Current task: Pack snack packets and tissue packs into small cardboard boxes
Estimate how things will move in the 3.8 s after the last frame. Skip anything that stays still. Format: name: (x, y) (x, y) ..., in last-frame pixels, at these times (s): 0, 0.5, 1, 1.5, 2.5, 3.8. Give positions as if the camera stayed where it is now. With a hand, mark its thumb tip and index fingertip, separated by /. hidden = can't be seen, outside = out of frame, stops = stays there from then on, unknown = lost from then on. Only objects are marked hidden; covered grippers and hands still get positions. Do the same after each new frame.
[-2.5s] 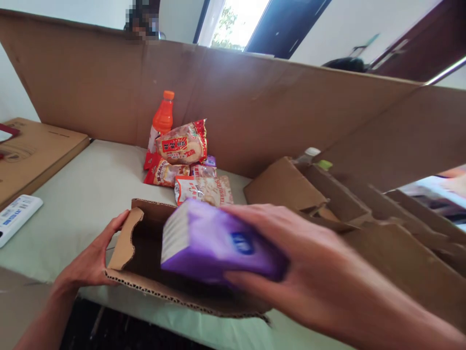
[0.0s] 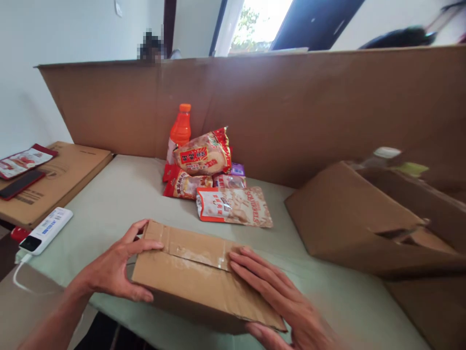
small taped cardboard box: (204, 277) (112, 203) (88, 146) (123, 138) stops
wide taped cardboard box: (357, 219) (357, 219) (357, 219) (357, 219) outside outside
left hand: (153, 306)/(163, 248) (101, 216)/(93, 197) (87, 153)/(74, 148) (99, 155)/(72, 147) (213, 264)/(214, 243) (209, 325)/(194, 234)
right hand: (245, 313)/(230, 263) (170, 232)/(170, 217) (163, 244)/(159, 236) (164, 242)/(158, 240) (443, 241)/(417, 236) (371, 349)/(369, 321)

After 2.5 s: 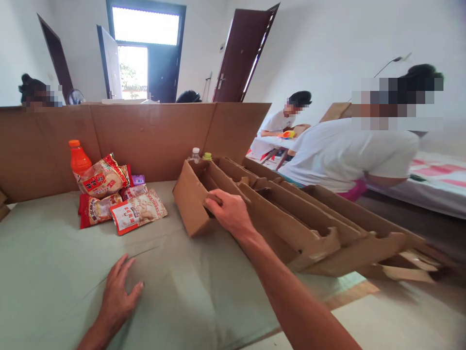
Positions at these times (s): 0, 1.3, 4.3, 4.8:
wide taped cardboard box: (204, 197) (168, 309) hidden (153, 299)
beige and orange nut pouch: (138, 212) (138, 212) (165, 220) (164, 227)
left hand: (138, 282)/(135, 261) outside/(98, 267) unknown
right hand: (209, 202)/(206, 203) (199, 283)/(197, 264) (172, 215)/(170, 209) (176, 224)/(177, 221)

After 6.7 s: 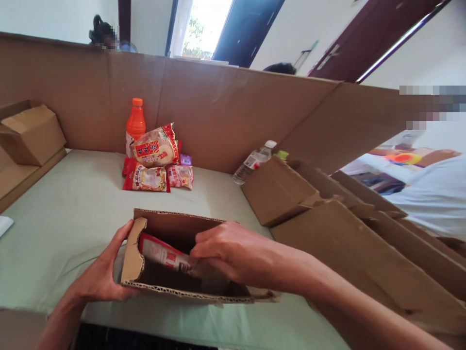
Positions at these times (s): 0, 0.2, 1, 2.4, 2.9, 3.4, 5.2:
wide taped cardboard box: (193, 258) (191, 258) (184, 258) hidden (188, 259) (177, 258) hidden
left hand: (142, 289)/(133, 219) (142, 290)/(133, 219) (140, 276)/(150, 244) unknown
right hand: (200, 253)/(203, 274) (191, 251)/(191, 268) (279, 273)/(255, 271) (260, 237)/(246, 224) (224, 299)/(212, 248) (212, 255)/(194, 242) (145, 235)/(142, 240)

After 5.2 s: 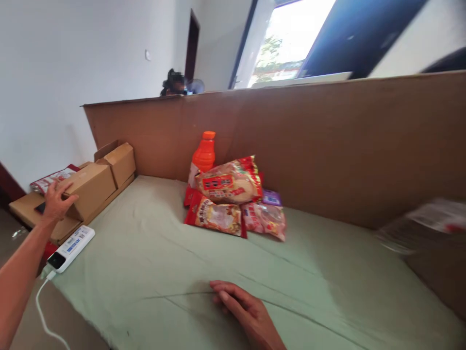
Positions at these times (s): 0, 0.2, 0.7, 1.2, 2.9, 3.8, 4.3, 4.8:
narrow taped cardboard box: hidden hidden hidden hidden (299, 315) (300, 303) (326, 322) (303, 304)
red rice cracker bag: (229, 182) (229, 182) (229, 182) (229, 182) (229, 182) (288, 133) (304, 301) (269, 305)
right hand: (216, 286)/(209, 290) (220, 286)/(208, 285) outside unknown

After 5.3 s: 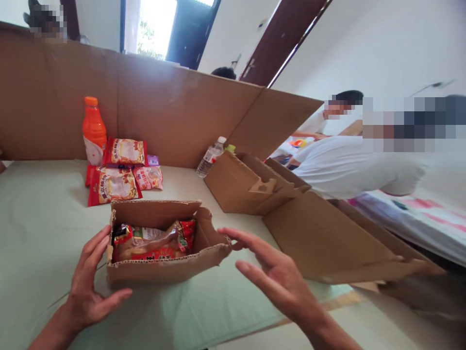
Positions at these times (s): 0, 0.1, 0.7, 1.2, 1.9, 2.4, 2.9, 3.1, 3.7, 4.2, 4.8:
narrow taped cardboard box: (162, 243) (165, 247) (176, 248) (171, 245) (163, 247) (166, 253) (75, 292) (5, 293) (16, 255) outside (4, 268)
left hand: (126, 281)/(107, 241) (123, 276)/(107, 239) (123, 275)/(128, 252) (120, 261)/(111, 233) (123, 256)/(130, 239) (133, 283)/(134, 242) (50, 348)/(39, 310) outside outside outside outside
right hand: (232, 254)/(222, 230) (226, 259)/(218, 232) (228, 265)/(229, 269) (212, 250)/(208, 232) (191, 261)/(179, 233) (199, 259)/(185, 233) (135, 261)/(121, 235) (97, 248)/(90, 223) (89, 221)/(90, 193) (43, 215)/(28, 188) (73, 225)/(66, 206)

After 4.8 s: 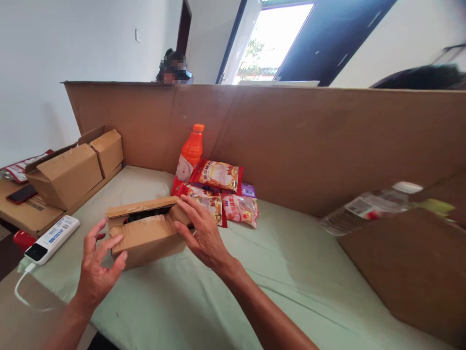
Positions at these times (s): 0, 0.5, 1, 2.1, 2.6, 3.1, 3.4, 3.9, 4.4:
narrow taped cardboard box: (148, 231) (149, 227) (146, 229) (141, 219) (130, 168) (128, 164) (134, 161) stops
cardboard box with torn flaps: (408, 267) (408, 267) (408, 267) (408, 267) (408, 267) (408, 267) (408, 267) (408, 267) outside
left hand: (120, 249)/(121, 238) (120, 246)/(121, 236) (113, 220)/(92, 193) (124, 229)/(126, 211) (123, 174)/(122, 164) (121, 173)/(114, 158) (144, 216)/(137, 201) (196, 284)/(197, 259) outside/(243, 323)
right hand: (175, 220)/(171, 202) (176, 218)/(173, 208) (180, 219)/(172, 212) (172, 202)/(169, 192) (167, 239)/(161, 233) (166, 239)/(160, 235) (166, 234)/(159, 230) (301, 261)/(291, 248) outside

